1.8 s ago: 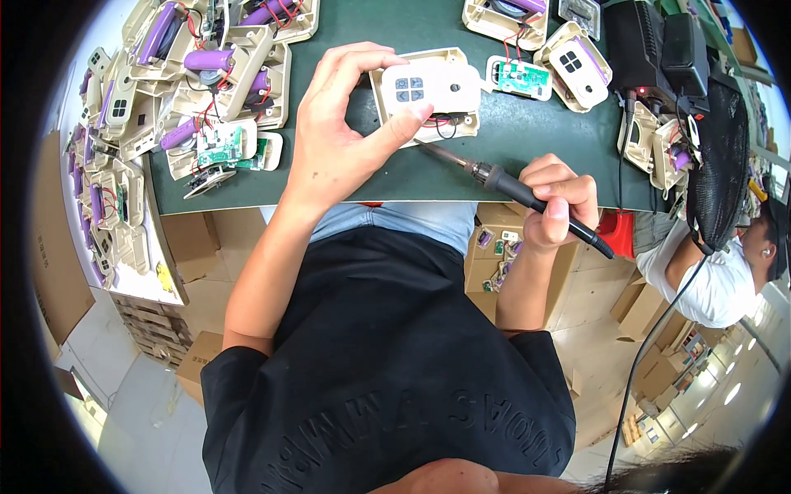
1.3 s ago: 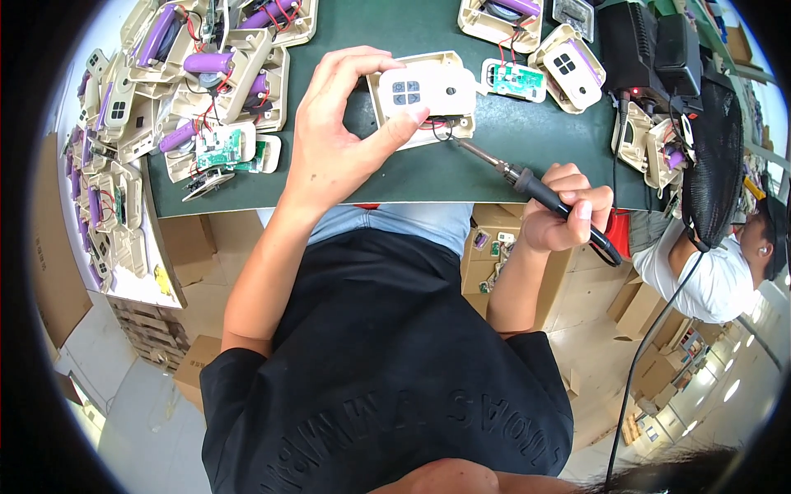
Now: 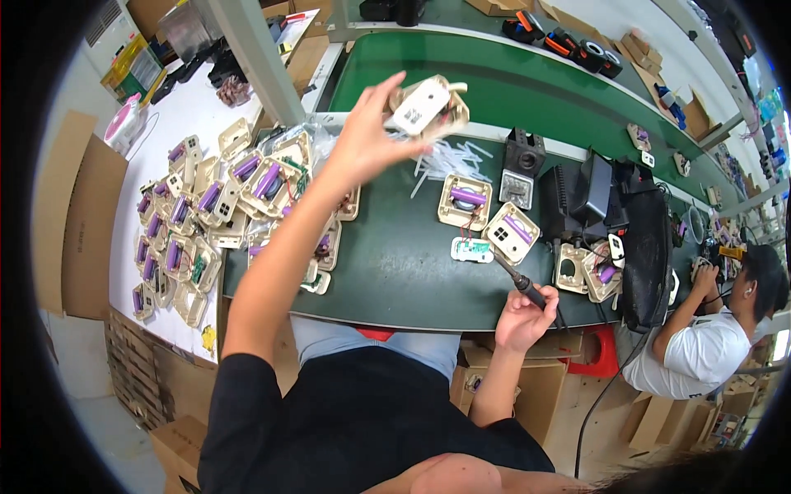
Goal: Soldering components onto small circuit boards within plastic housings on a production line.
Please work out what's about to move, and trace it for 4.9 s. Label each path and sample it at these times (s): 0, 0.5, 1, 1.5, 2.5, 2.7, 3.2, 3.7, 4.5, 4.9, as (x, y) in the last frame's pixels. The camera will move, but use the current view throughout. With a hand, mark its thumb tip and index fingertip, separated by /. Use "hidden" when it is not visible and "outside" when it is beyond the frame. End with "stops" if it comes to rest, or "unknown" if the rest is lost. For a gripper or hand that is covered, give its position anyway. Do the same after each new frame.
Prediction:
black soldering iron: (524, 285) (508, 292) (521, 283) (521, 277) (523, 282) (525, 281) (528, 280) (521, 241) (448, 230) (455, 225)
beige housing with wired button panel: (426, 109) (424, 80) (425, 82) (425, 82) hidden hidden hidden hidden hidden hidden
beige housing with purple battery and wired button panel: (272, 185) (272, 185) (276, 185) (278, 181) (367, 266) (403, 277) (406, 263) stops
left hand: (427, 149)/(403, 76) (408, 104)/(416, 56) (267, 189)/(263, 149) (275, 189)/(259, 173) (362, 282)/(355, 230) (398, 292)/(394, 251) (411, 328)/(408, 302) (400, 289)/(403, 273) (397, 259)/(398, 248) (401, 185)/(400, 177)
right hand: (559, 301)/(543, 294) (544, 299)/(527, 299) (556, 291)/(540, 291) (555, 286)/(541, 285) (558, 294)/(543, 290) (562, 293)/(545, 288) (566, 298)/(549, 285) (461, 295)/(499, 274) (412, 287)/(436, 265) (417, 279)/(442, 263)

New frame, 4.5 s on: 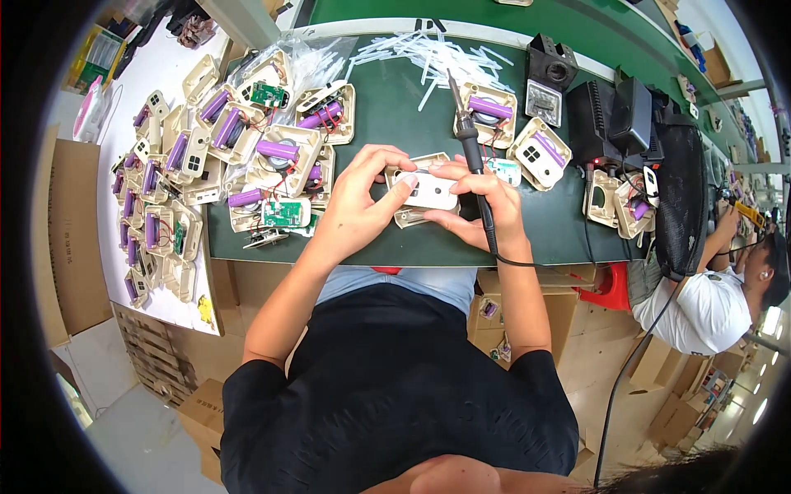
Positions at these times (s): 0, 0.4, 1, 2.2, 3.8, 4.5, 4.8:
black soldering iron: (471, 146) (480, 141) (485, 144) (487, 138) (491, 135) (494, 133) (486, 138)
left hand: (408, 183)/(409, 168) (409, 93)/(407, 84) (410, 117)/(402, 107) (419, 224)/(419, 221) (408, 233)/(431, 212) (423, 209)/(411, 142) (424, 194)/(415, 142)
right hand: (428, 216)/(458, 189) (434, 206)/(465, 187) (436, 205)/(468, 190) (435, 198)/(469, 178) (441, 194)/(471, 174) (442, 197)/(477, 175) (439, 199)/(468, 176)

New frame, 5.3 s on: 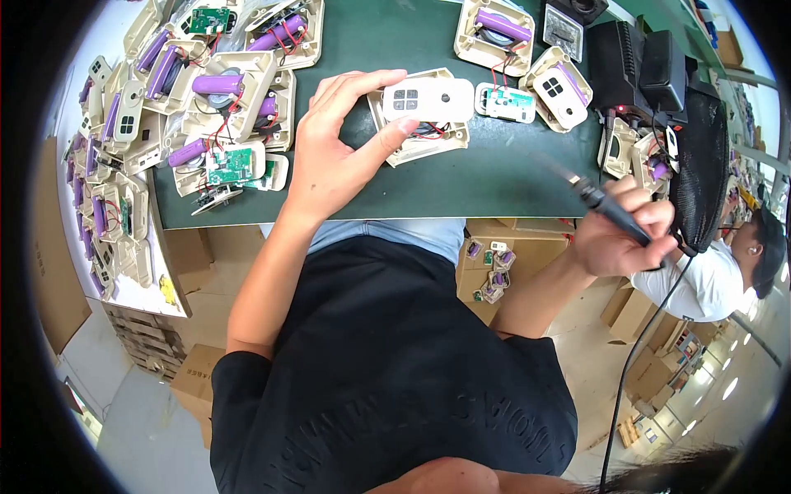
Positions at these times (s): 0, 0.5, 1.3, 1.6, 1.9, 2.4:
black soldering iron: (606, 205) (532, 191) (555, 189) (540, 188) (523, 182) (526, 190)
beige housing with purple battery and wired button panel: (420, 116) (420, 115) (419, 113) (419, 118) (410, 117) (403, 122)
left hand: (409, 125)/(398, 77) (406, 119)/(398, 73) (404, 118)/(395, 72) (396, 126)/(394, 80) (375, 124)/(374, 80) (370, 128)/(367, 87)
right hand: (674, 250)/(637, 215) (592, 207)/(575, 204) (609, 192)/(581, 184) (578, 186)/(563, 187) (563, 176)/(555, 177) (554, 183)/(553, 186)

